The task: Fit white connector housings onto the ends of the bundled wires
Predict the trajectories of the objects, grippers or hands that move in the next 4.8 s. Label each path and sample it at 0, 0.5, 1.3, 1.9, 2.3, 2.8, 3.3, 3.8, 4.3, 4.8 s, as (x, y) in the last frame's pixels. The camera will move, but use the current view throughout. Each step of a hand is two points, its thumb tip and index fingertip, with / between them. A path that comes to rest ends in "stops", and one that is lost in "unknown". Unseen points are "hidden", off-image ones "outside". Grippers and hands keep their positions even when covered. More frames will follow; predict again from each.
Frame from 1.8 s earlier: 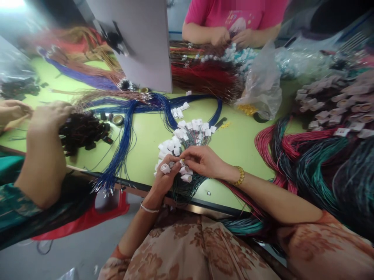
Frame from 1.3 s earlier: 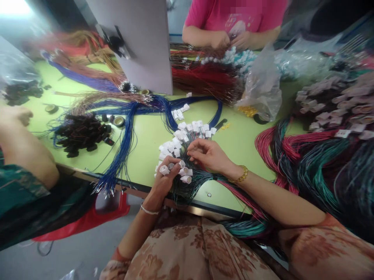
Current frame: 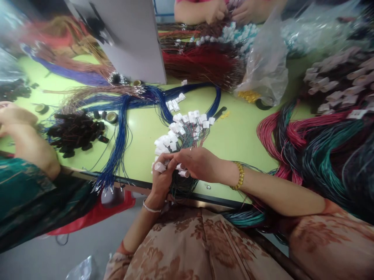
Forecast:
left hand: (177, 158)/(175, 159) (176, 157)/(177, 157) (174, 155)/(177, 155) (174, 155)/(177, 155) (173, 156)/(176, 157) (172, 157)/(173, 156) (173, 158)/(171, 161) (173, 166)/(169, 154) (175, 163)/(178, 155) (175, 164)/(174, 158)
right hand: (183, 167)/(168, 159) (177, 163)/(172, 165) (181, 156)/(178, 153) (189, 141)/(187, 140) (180, 152)/(178, 155) (180, 157)/(177, 161) (173, 179)/(163, 163) (179, 183)/(174, 180) (210, 140)/(205, 141) (226, 121)/(227, 123)

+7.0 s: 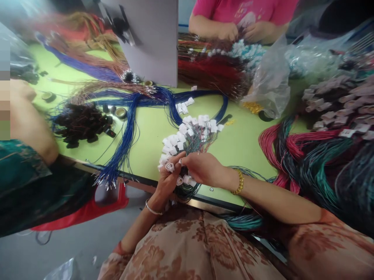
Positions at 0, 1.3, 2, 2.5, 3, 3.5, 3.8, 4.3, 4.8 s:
wire bundle with white connectors: (187, 154) (193, 160) (188, 159) (187, 156) (187, 155) (187, 151) (186, 151) (184, 161) (188, 161)
right hand: (186, 168)/(177, 167) (237, 116)/(238, 118) (186, 161)/(183, 165) (184, 166)/(176, 165) (183, 175)/(175, 167) (174, 167)/(178, 164) (176, 164)/(179, 163) (181, 165)/(185, 169) (193, 186)/(185, 172)

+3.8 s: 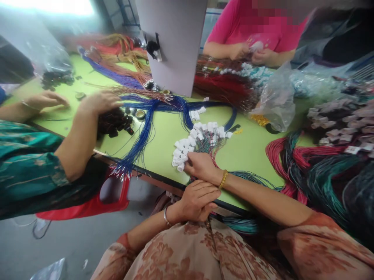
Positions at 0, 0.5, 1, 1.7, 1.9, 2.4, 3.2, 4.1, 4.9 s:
wire bundle with white connectors: (198, 152) (196, 160) (200, 160) (206, 162) (205, 162) (202, 161) (200, 159) stops
left hand: (218, 208)/(224, 199) (193, 172)/(192, 162) (199, 164)/(198, 154) (207, 160)/(202, 155) (208, 161)/(198, 152) (203, 155)/(197, 149) (206, 155)/(198, 150) unknown
right hand: (187, 163)/(189, 164) (192, 164)/(195, 168) (203, 184)/(197, 169) (228, 149)/(221, 149) (246, 133)/(241, 133) (242, 129)/(241, 132) (209, 146)/(205, 145) (206, 153)/(207, 154) (205, 154)/(208, 153)

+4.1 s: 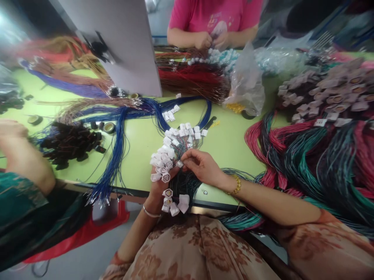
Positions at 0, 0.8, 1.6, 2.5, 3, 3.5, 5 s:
right hand: (182, 162)/(183, 161) (181, 162)/(183, 161) (174, 166)/(177, 161) (216, 126)/(214, 128) (211, 125)/(214, 126) (189, 153)/(188, 152) (182, 176)/(172, 174)

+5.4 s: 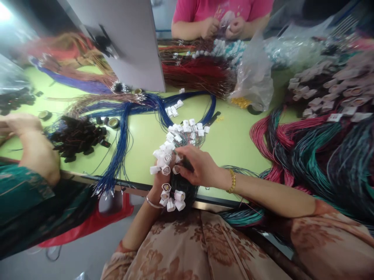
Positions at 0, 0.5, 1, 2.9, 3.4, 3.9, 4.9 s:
left hand: (175, 155)/(173, 154) (182, 160)/(179, 157) (187, 165)/(177, 152) (176, 158)/(171, 156) unknown
right hand: (179, 166)/(174, 155) (216, 129)/(213, 131) (222, 116)/(226, 119) (182, 172)/(172, 166) (188, 158)/(189, 160) (225, 117)/(224, 117) (183, 156)/(180, 160)

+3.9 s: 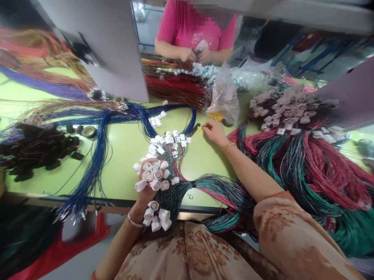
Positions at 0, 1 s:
left hand: (167, 170)/(158, 163) (159, 168)/(158, 169)
right hand: (204, 129)/(204, 130) (167, 168)/(164, 173)

